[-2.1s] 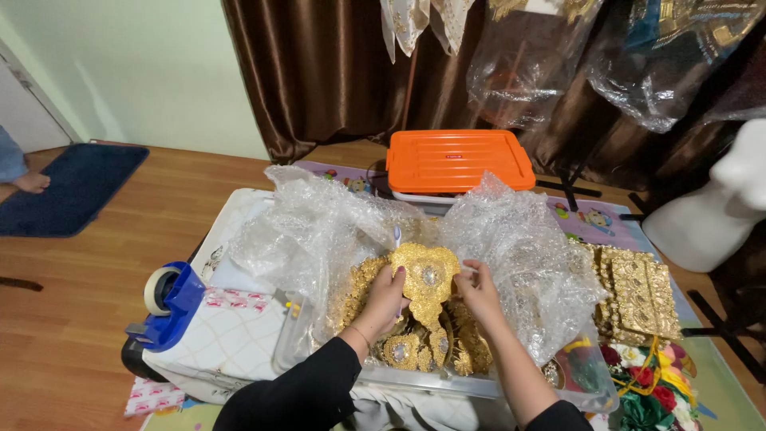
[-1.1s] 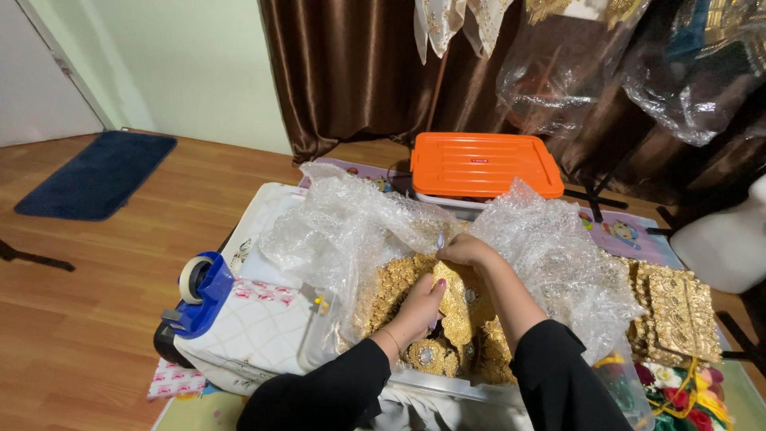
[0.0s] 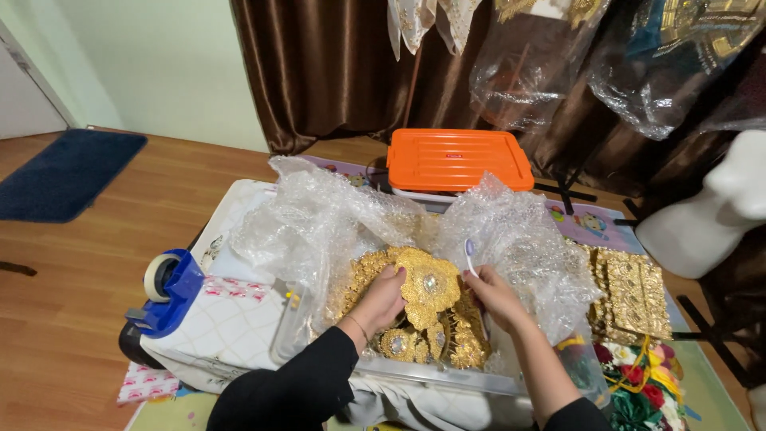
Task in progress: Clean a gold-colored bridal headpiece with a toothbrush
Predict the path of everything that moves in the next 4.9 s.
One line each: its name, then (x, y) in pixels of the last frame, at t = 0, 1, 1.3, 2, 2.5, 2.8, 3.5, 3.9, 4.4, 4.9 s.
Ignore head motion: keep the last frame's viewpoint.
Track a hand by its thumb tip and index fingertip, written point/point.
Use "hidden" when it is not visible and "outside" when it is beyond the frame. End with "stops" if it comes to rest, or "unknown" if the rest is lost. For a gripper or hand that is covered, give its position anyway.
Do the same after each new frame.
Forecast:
purple and white toothbrush: (475, 274) (481, 279) (484, 273) (459, 283) (453, 283) (459, 270) (453, 277) (464, 264) (462, 271) (456, 274)
left hand: (404, 267)/(392, 264) (413, 232)/(402, 250) (406, 247)/(397, 251) (399, 241)/(396, 251) (405, 245)/(396, 256) (405, 247)/(399, 254) (406, 246)/(400, 256) (403, 249)/(399, 254) (407, 250)/(406, 262) (409, 250)/(402, 265)
right hand: (465, 277)/(469, 283) (475, 286)/(475, 269) (483, 291)/(482, 269) (478, 307)/(462, 279) (476, 302)/(458, 280) (484, 287)/(461, 268) (475, 292)/(457, 272) (481, 285)/(468, 259) (474, 292)/(467, 267) (458, 290)/(458, 271)

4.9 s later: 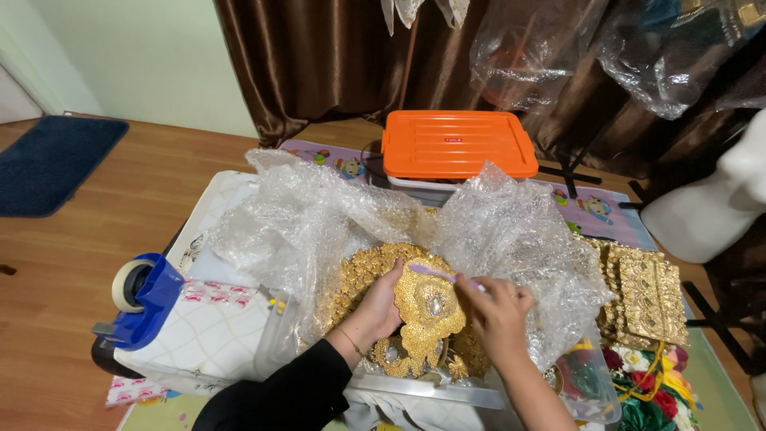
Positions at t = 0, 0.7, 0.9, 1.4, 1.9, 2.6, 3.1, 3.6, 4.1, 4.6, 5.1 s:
gold heart-shaped jeweled headpiece: (430, 309) (427, 311) (426, 311) (433, 304) (432, 304) (431, 303) (430, 309) (432, 308) (436, 310) (434, 304) (467, 302)
purple and white toothbrush: (456, 280) (449, 278) (448, 276) (475, 273) (472, 273) (468, 271) (459, 276) (456, 284) (458, 285) (461, 290) (504, 291)
left hand: (404, 258)/(396, 269) (401, 261)/(400, 271) (402, 261)/(396, 272) (401, 260)/(395, 264) (401, 259)/(394, 262) (399, 259)/(393, 262) (398, 261)/(418, 270) (397, 261)/(395, 277) (404, 261)/(400, 278) (402, 255)/(397, 275) (437, 257)/(428, 285)
right hand: (457, 297)/(458, 277) (454, 295)/(453, 276) (455, 294)/(454, 275) (494, 297)/(482, 273) (489, 297)/(478, 273) (483, 293)/(470, 272) (478, 298)/(462, 275) (475, 299)/(458, 283) (481, 303)/(459, 283) (478, 300)/(464, 286) (523, 306)/(510, 290)

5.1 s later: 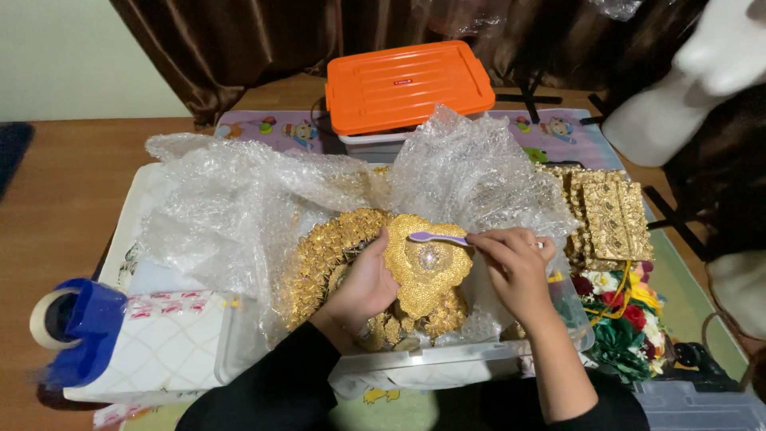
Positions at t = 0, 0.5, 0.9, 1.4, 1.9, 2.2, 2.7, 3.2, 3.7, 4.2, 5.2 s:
gold heart-shaped jeweled headpiece: (427, 262) (451, 256) (445, 253) (445, 253) (445, 252) (446, 255) (451, 259) (453, 266) (457, 273) (459, 274) (451, 253)
purple and white toothbrush: (464, 242) (499, 252) (507, 247) (515, 251) (516, 251) (521, 250) (511, 253) (493, 257) (481, 254) (477, 248) (503, 256)
left hand: (387, 223)/(387, 250) (410, 212)/(405, 239) (410, 212)/(404, 232) (408, 210)/(403, 232) (409, 215)/(402, 233) (410, 217)/(403, 232) (417, 218)/(407, 234) (420, 221)/(412, 233) (428, 226)/(422, 239) (431, 226)/(431, 236) (421, 224)/(410, 225)
right hand: (486, 252)/(470, 240) (517, 265)/(503, 253) (526, 260)/(514, 251) (537, 264)/(521, 253) (540, 268)/(523, 253) (543, 264)/(529, 253) (533, 268)/(517, 256) (514, 267)/(497, 259) (500, 265)/(483, 253) (499, 258)/(481, 248) (511, 288)/(509, 260)

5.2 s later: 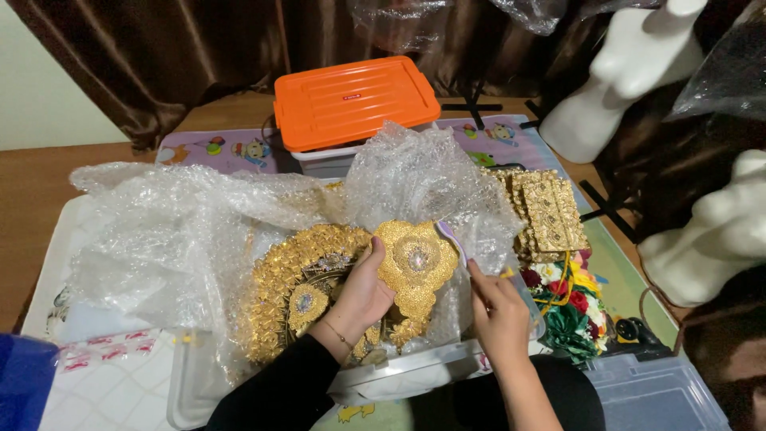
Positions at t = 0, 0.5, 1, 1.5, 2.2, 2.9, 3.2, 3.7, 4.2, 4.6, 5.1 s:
gold heart-shaped jeweled headpiece: (416, 263) (419, 265) (421, 265) (418, 263) (415, 259) (407, 252) (404, 251) stops
purple and white toothbrush: (466, 261) (460, 254) (460, 256) (472, 262) (474, 274) (465, 289) (464, 290) (458, 296) (452, 302) (460, 302) (460, 313)
left hand: (384, 238)/(375, 239) (391, 244)/(372, 246) (391, 241)/(373, 246) (390, 240)/(369, 246) (381, 235)/(372, 237) (369, 230)/(362, 237) (369, 229)/(356, 231) stops
right hand: (476, 291)/(472, 265) (468, 285)/(465, 256) (469, 286)/(466, 260) (479, 296)/(477, 268) (480, 307)/(479, 280) (474, 318)/(472, 294) (472, 317)/(468, 294) (472, 323)/(463, 299) (471, 328)/(459, 305) (478, 324)/(465, 305) (479, 330)/(466, 315)

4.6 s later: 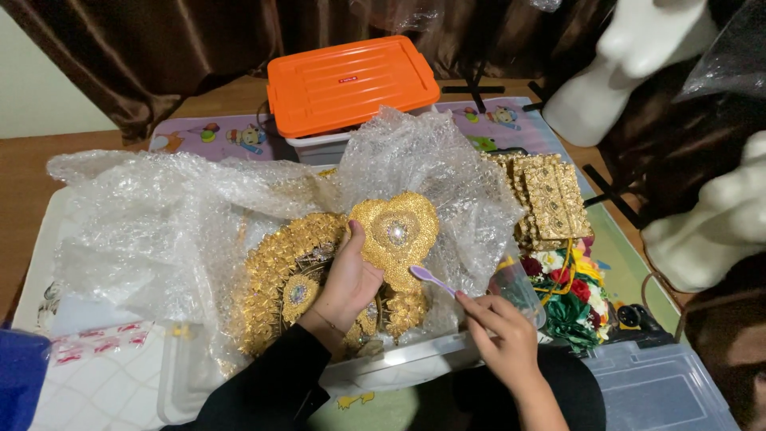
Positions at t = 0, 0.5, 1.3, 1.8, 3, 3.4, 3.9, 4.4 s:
gold heart-shaped jeweled headpiece: (396, 236) (393, 237) (402, 246) (409, 252) stops
purple and white toothbrush: (455, 293) (454, 304) (438, 287) (439, 279) (431, 276) (452, 266) stops
left hand: (357, 219)/(350, 221) (355, 221)/(347, 224) (363, 223)/(361, 226) (372, 225)/(367, 230) (380, 233)/(379, 231) (376, 225)/(371, 233) stops
right hand: (473, 315)/(460, 297) (474, 322)/(460, 307) (460, 305)/(443, 289) (458, 298)/(445, 281) (447, 296)/(437, 278) (463, 289)/(457, 270) stops

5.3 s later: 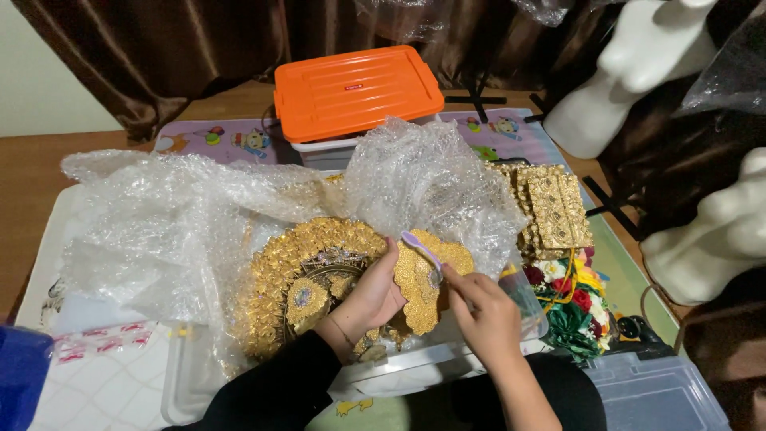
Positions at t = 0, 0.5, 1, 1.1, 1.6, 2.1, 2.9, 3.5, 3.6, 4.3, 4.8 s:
gold heart-shaped jeweled headpiece: (429, 278) (433, 277) (433, 281) (432, 280) (436, 277) (435, 275) (428, 274) (423, 264) (420, 264) (412, 254) (412, 255)
purple and white toothbrush: (440, 266) (444, 271) (451, 268) (446, 268) (441, 269) (461, 266) (436, 280) (427, 287) (423, 291) (444, 313) (438, 315)
left hand: (393, 237)/(402, 241) (397, 236)/(399, 248) (396, 237)/(409, 246) (397, 236)/(416, 246) (413, 222)/(409, 245) (397, 232)/(431, 242) (386, 230)/(386, 247) (384, 221)/(394, 241) (384, 218)/(395, 236) (379, 235)/(370, 229) (378, 234)/(367, 228)
right hand: (453, 290)/(445, 272) (456, 295)/(449, 275) (460, 293)/(455, 275) (458, 293)/(451, 273) (451, 293)/(443, 276) (472, 290)/(465, 272) (447, 302)/(440, 282) (440, 310)/(431, 297) (436, 313)/(427, 299) (459, 337)/(449, 318) (453, 340)/(443, 323)

